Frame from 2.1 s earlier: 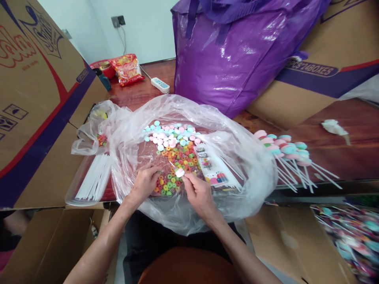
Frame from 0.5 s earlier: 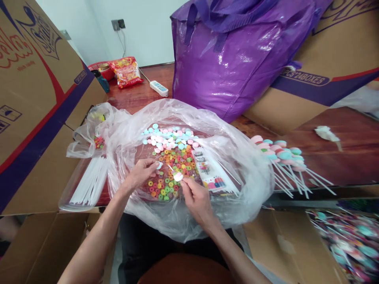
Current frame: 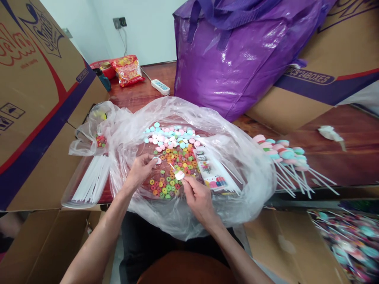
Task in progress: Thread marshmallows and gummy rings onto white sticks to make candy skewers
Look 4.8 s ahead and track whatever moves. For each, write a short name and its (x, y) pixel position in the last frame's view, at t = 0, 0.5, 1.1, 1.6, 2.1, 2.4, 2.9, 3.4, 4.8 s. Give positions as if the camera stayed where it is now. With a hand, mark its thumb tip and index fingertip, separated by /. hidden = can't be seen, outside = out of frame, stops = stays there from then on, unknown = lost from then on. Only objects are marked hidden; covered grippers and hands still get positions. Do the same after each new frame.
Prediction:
candy skewer on white stick: (179, 175) (180, 175) (170, 178) (170, 180) (169, 179) (176, 172) (179, 174) (179, 174) (175, 177)
blue and white marshmallow: (157, 160) (159, 163) (159, 164) (158, 168) (167, 172) (170, 166) (174, 167) (174, 167) (169, 169)
left hand: (159, 159)/(157, 163) (157, 164)/(160, 156) (160, 165)/(159, 160) (160, 169)/(158, 165) (162, 174)/(167, 170) (162, 165)/(166, 160) (162, 155)/(166, 154) (165, 157)/(169, 155) (164, 165)/(160, 162)
right hand: (185, 181)/(179, 183) (185, 181)/(179, 183) (177, 182)/(173, 190) (176, 184)/(174, 193) (173, 182)/(172, 192) (181, 176)/(180, 185) (183, 178)/(183, 187) (184, 179)/(182, 187) (180, 181)/(178, 189)

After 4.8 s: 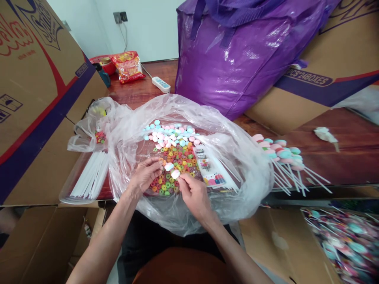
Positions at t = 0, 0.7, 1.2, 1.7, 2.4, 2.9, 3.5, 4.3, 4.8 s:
blue and white marshmallow: (169, 166) (168, 168) (167, 169) (167, 173) (174, 166) (174, 167) (177, 163) stops
orange gummy ring: (163, 163) (163, 165) (163, 166) (164, 171) (172, 162) (171, 162) (174, 158) (172, 159) (171, 159)
left hand: (164, 162)/(160, 160) (164, 164)/(162, 163) (162, 164)/(163, 165) (165, 171)/(164, 170) (163, 154)/(168, 151) (98, 135)/(100, 131) (160, 164)/(165, 163) (151, 141)/(153, 139) (153, 145)/(156, 147)
right hand: (180, 178)/(178, 186) (179, 179)/(176, 186) (179, 179)/(176, 187) (178, 180)/(176, 189) (184, 178)/(181, 185) (183, 179)/(179, 183) (187, 179)/(182, 178) stops

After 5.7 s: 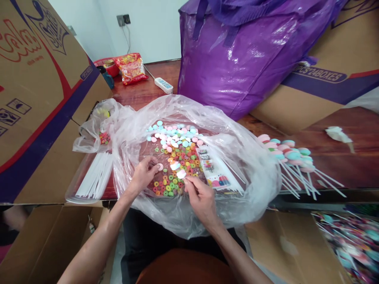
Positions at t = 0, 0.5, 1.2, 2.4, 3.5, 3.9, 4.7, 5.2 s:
candy skewer on white stick: (181, 173) (176, 176) (173, 176) (172, 176) (246, 158) (299, 158) hidden hidden
blue and white marshmallow: (175, 166) (170, 169) (167, 169) (169, 170) (240, 151) hidden hidden hidden
orange gummy ring: (172, 162) (166, 165) (163, 166) (167, 167) hidden hidden hidden hidden
pale pink marshmallow: (159, 166) (154, 160) (159, 161) (166, 164) (234, 144) hidden hidden hidden
left hand: (160, 165)/(159, 163) (157, 162)/(156, 156) (158, 162)/(158, 160) (163, 165)/(166, 162) (160, 171)/(158, 165) (149, 182)/(149, 176) (168, 187)/(170, 173) (166, 147)/(169, 142)
right hand: (187, 181)/(182, 182) (183, 183)/(180, 186) (180, 181)/(176, 187) (179, 182)/(175, 188) (257, 170)/(244, 170) (306, 160)/(303, 157) (229, 166)/(226, 166) (230, 166)/(228, 169)

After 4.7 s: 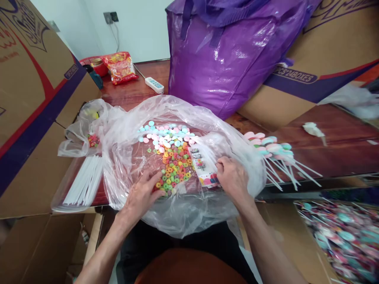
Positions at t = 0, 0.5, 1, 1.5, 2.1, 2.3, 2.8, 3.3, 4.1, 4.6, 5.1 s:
white skewer stick: hidden (216, 159) (215, 161) (167, 168) (165, 172) (163, 176) (160, 174) (161, 176) (171, 172) (170, 170) (167, 169)
pink marshmallow: hidden hidden (154, 138) (149, 162) (149, 165) (149, 167) (150, 164) (155, 168) (169, 170) (168, 166) (164, 165)
left hand: (161, 187)/(163, 173) (158, 148)/(161, 143) (156, 139)/(158, 137) (148, 162)/(146, 164) (150, 165)/(152, 163) (150, 169)/(152, 167) (151, 164)/(150, 160) (155, 170)/(157, 166) (155, 157)/(157, 156) (157, 158)/(162, 157) (156, 157)/(156, 155)
right hand: (220, 163)/(217, 163) (221, 164)/(219, 166) (215, 173)/(214, 180) (180, 178)/(170, 170) (178, 180)/(171, 181) (175, 182)/(167, 182) (167, 179)/(156, 175) (163, 178)/(158, 183) (175, 173)/(171, 178) (175, 173)/(168, 171) (173, 172)/(169, 177)

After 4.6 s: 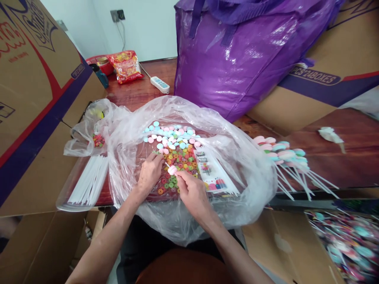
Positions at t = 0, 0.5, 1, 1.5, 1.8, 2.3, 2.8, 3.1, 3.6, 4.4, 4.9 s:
white skewer stick: (175, 174) (171, 173) (167, 173) (177, 168) (179, 168) (182, 169) (180, 171) (179, 177) (179, 180) (173, 184) (169, 180)
pink marshmallow: (172, 170) (168, 168) (163, 169) (175, 166) (177, 167) (181, 167) (179, 169) (178, 175) (178, 178) (172, 182) (167, 178)
red gummy ring: hidden (159, 159) (158, 164) (172, 161) (173, 163) (177, 162) (175, 165) (174, 171) (173, 174) (168, 178) (173, 172)
pink marshmallow: hidden hidden hidden (164, 151) (164, 153) (165, 162) (162, 167) (163, 166) (163, 171) (158, 168) (162, 170)
left hand: (161, 160)/(166, 159) (160, 160)/(160, 158) (159, 164)/(157, 161) (162, 152)/(165, 152) (159, 152)/(164, 152) (166, 156)/(170, 154) (161, 167)/(164, 165) (164, 167)/(165, 166) (163, 172)/(166, 169) (160, 170)/(160, 165) (159, 172)/(164, 167)
right hand: (180, 177)/(173, 175) (177, 176)/(173, 180) (172, 177)/(168, 183) (180, 172)/(176, 177) (183, 173)/(178, 177) (186, 172)/(182, 176) (184, 174)/(180, 179) (184, 180)/(181, 185) (184, 182)/(180, 188) (179, 186)/(175, 192) (173, 182)/(169, 189)

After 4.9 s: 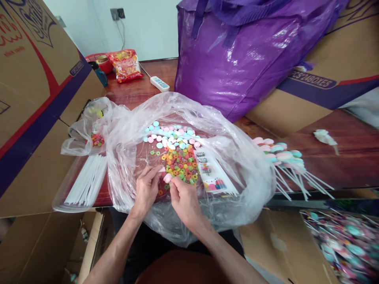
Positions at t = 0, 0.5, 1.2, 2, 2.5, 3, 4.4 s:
white skewer stick: (169, 181) (185, 172) (178, 176) (174, 177) (172, 179) (177, 172) (176, 173)
pink marshmallow: (168, 178) (183, 170) (176, 174) (172, 175) (170, 177) (175, 170) (175, 171)
red gummy ring: (174, 172) (180, 167) (173, 171) (168, 171) (167, 175) (172, 167) (171, 168)
pink marshmallow: (162, 170) (177, 163) (169, 167) (165, 168) (164, 172) (170, 163) (168, 164)
orange gummy ring: hidden hidden (161, 158) (161, 164) (160, 169) (168, 159) (165, 160)
left hand: (160, 172)/(165, 167) (161, 159)/(168, 153) (163, 158)/(161, 157) (161, 164)/(158, 165) (163, 168)/(157, 161) (159, 146)/(161, 148) (162, 157)/(160, 150)
right hand: (174, 182)/(170, 189) (187, 175)/(185, 183) (182, 178)/(179, 186) (177, 178)/(176, 187) (176, 181)/(173, 187) (179, 174)/(178, 183) (181, 177)/(175, 181)

